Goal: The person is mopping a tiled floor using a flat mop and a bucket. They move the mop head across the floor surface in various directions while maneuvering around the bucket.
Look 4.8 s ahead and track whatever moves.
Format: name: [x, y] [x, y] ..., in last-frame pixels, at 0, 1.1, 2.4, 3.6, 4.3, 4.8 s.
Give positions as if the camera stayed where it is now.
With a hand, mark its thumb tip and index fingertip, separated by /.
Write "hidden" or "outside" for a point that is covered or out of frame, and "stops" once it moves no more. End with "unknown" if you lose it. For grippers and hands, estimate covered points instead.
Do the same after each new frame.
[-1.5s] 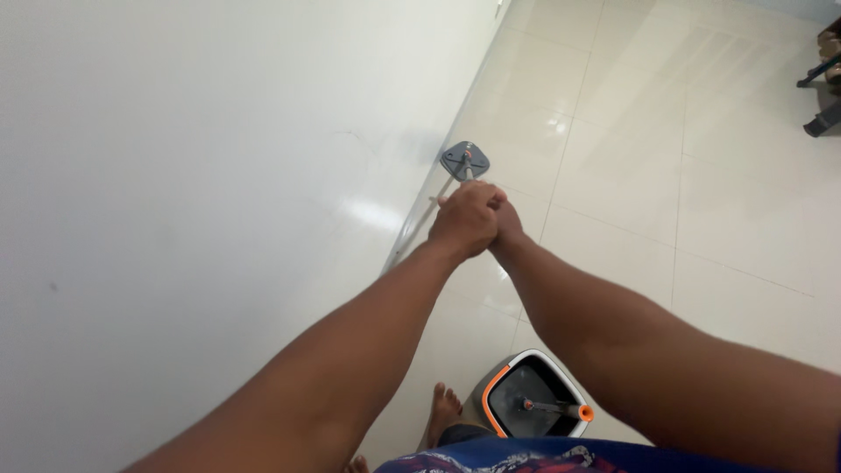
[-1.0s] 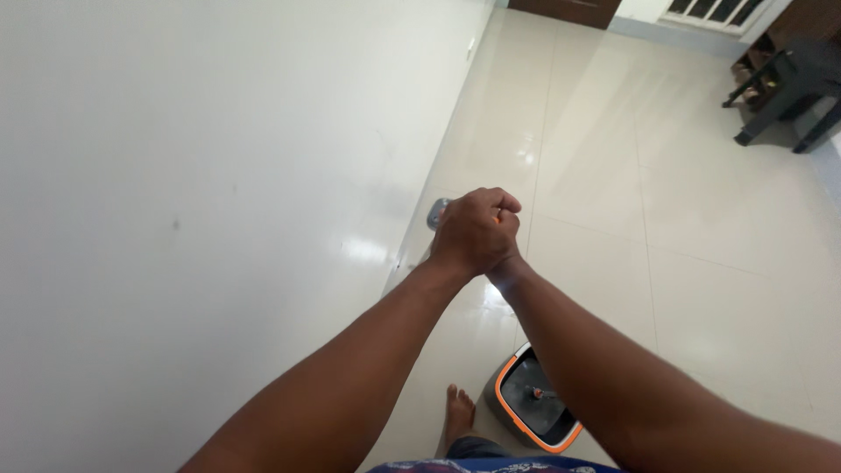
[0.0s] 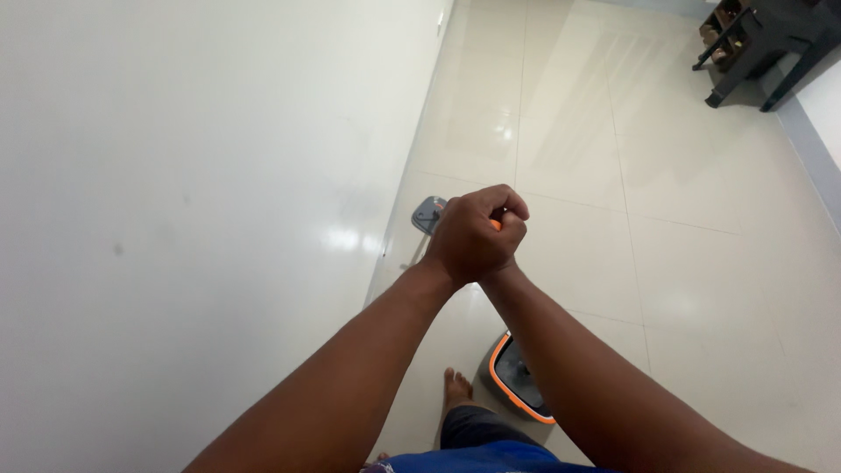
flat mop with gray square head: [431, 215] [440, 181] [455, 193] [449, 207] [438, 235] [438, 205]
left hand: [506, 217]/[518, 219] [482, 218]/[494, 208] [480, 232]/[490, 230] [500, 241]/[513, 218] [530, 195]/[547, 195] [500, 203]/[509, 204]
right hand: [476, 212]/[471, 222] [453, 210]/[436, 216] [452, 225]/[438, 222] [453, 229]/[450, 232] [472, 209]/[455, 226] [458, 214]/[444, 233]

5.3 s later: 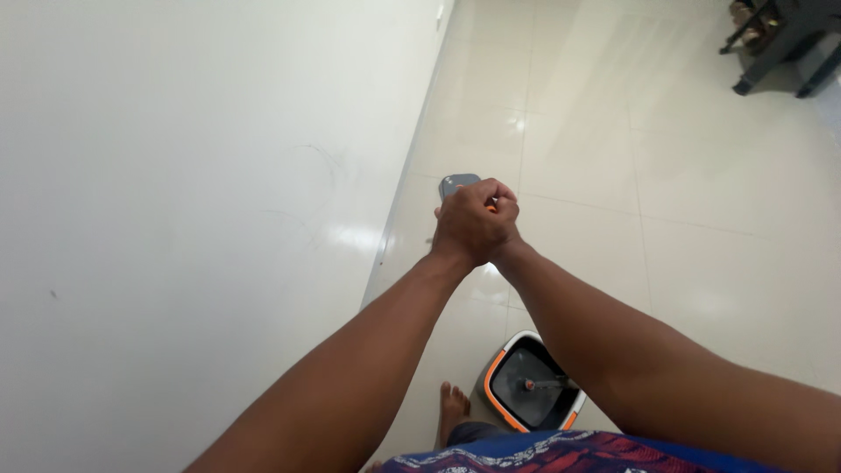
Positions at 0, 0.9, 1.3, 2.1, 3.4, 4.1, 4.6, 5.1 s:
flat mop with gray square head: [456, 184] [456, 261] [469, 240] [455, 186] [464, 248] [453, 190] [446, 204] [515, 241]
left hand: [503, 201]/[509, 205] [562, 248]/[573, 256] [548, 252]/[558, 257] [508, 192]/[513, 198] [537, 282]/[546, 288] [488, 218]/[494, 221] [529, 245]/[536, 249] [618, 299]/[628, 307]
right hand: [460, 203]/[451, 219] [470, 255]/[481, 248] [497, 245]/[490, 253] [464, 200]/[456, 216] [479, 273]/[472, 273] [455, 218]/[453, 222] [472, 236]/[472, 241] [537, 281]/[537, 287]

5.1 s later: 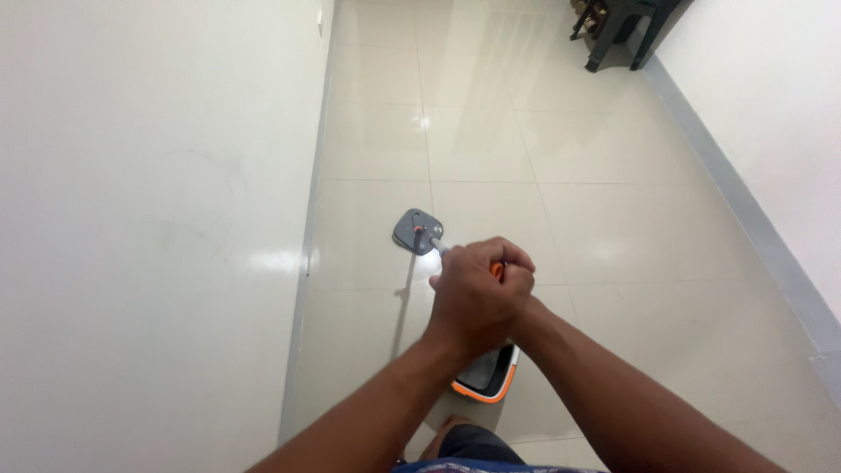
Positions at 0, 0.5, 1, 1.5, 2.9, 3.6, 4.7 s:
flat mop with gray square head: [419, 231] [428, 221] [402, 207] [410, 196] [415, 200] [424, 216] [458, 250]
left hand: [513, 269]/[524, 274] [498, 270]/[505, 272] [440, 233]/[450, 235] [453, 241]/[460, 245] [468, 241]/[472, 249] [487, 239]/[495, 248] [543, 317]/[549, 328]
right hand: [450, 265]/[451, 271] [444, 273]/[448, 280] [408, 263]/[414, 261] [416, 245]/[414, 243] [433, 237]/[428, 245] [437, 254]/[436, 263] [456, 307]/[455, 312]

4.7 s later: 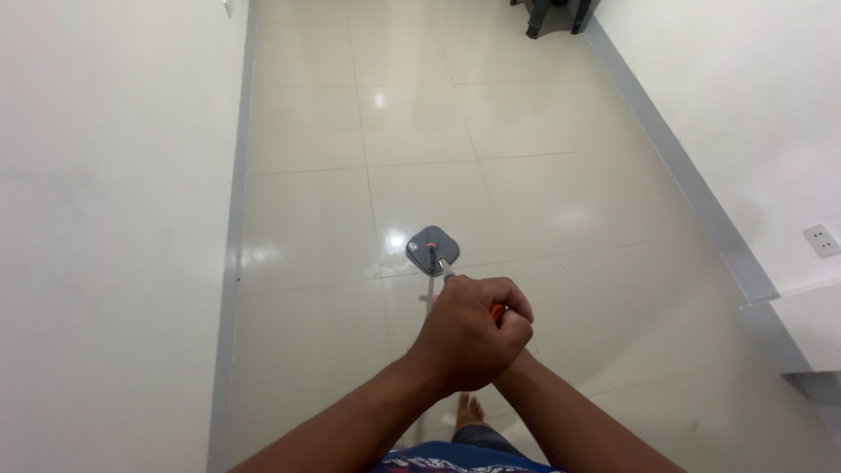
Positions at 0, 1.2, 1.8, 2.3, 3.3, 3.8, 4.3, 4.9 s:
flat mop with gray square head: [434, 251] [434, 183] [427, 203] [448, 259] [423, 187] [433, 195] [500, 249] [543, 256]
left hand: [517, 318]/[524, 328] [488, 231]/[493, 235] [505, 279]/[511, 283] [555, 336]/[560, 342] [474, 236]/[479, 242] [517, 256]/[520, 261] [620, 303]/[620, 307] [618, 338]/[619, 342]
right hand: [435, 307]/[434, 312] [448, 218]/[437, 227] [451, 261]/[443, 267] [473, 307]/[464, 312] [440, 225]/[429, 244] [445, 250]/[453, 260] [499, 286]/[504, 295] [518, 313]/[522, 319]

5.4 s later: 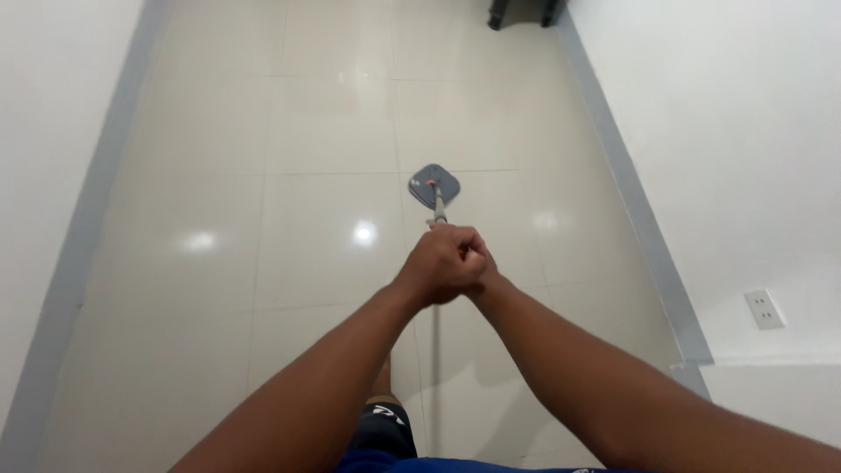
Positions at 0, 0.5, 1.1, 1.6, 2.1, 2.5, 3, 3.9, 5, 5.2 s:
flat mop with gray square head: [434, 187] [399, 167] [451, 190] [441, 208] [382, 164] [364, 152] [373, 144] [345, 179] [332, 143] [326, 145]
left hand: [475, 258]/[478, 262] [451, 222]/[452, 227] [489, 229]/[490, 238] [544, 245]/[543, 257] [462, 233]/[462, 240] [435, 179]/[436, 187] [410, 183]/[413, 192] [448, 235]/[454, 244] [371, 195]/[368, 205] [366, 194]/[368, 210]
right hand: [418, 238]/[426, 246] [395, 222]/[400, 231] [424, 237]/[429, 245] [448, 255]/[454, 253] [391, 230]/[402, 240] [382, 199]/[368, 241] [369, 207]/[374, 215] [371, 267]/[381, 245] [344, 189]/[346, 193] [338, 206]/[343, 204]

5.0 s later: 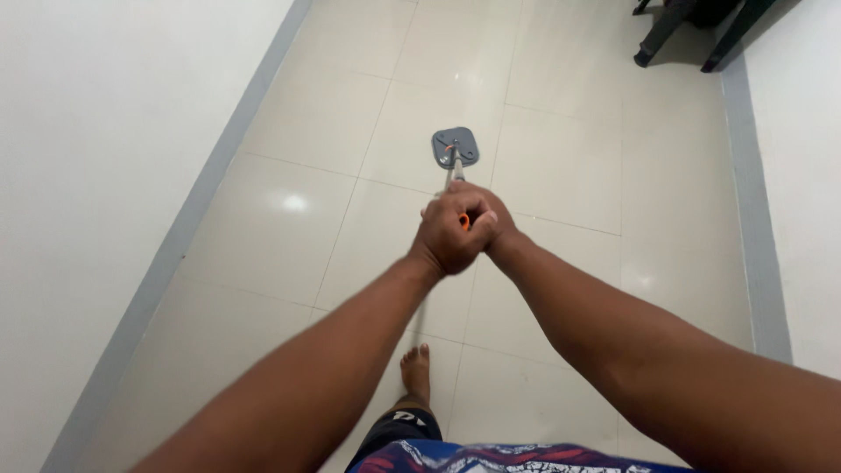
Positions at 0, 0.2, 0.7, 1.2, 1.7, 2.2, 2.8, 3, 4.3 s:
flat mop with gray square head: [455, 148] [451, 151] [440, 193] [450, 219] [440, 165] [428, 145] [414, 148] [412, 170] [387, 122]
left hand: [490, 214]/[482, 222] [491, 213]/[485, 228] [494, 221]/[478, 264] [495, 280]/[493, 295] [491, 257]/[484, 269] [470, 179]/[465, 194] [470, 208]/[466, 225] [476, 247]/[474, 266] [405, 148]/[401, 154]
right hand: [449, 195]/[448, 198] [440, 211]/[444, 209] [435, 231]/[426, 240] [437, 269]/[434, 276] [440, 225]/[425, 242] [419, 174]/[410, 203] [408, 206]/[412, 222] [394, 240]/[409, 236] [399, 189]/[422, 161]

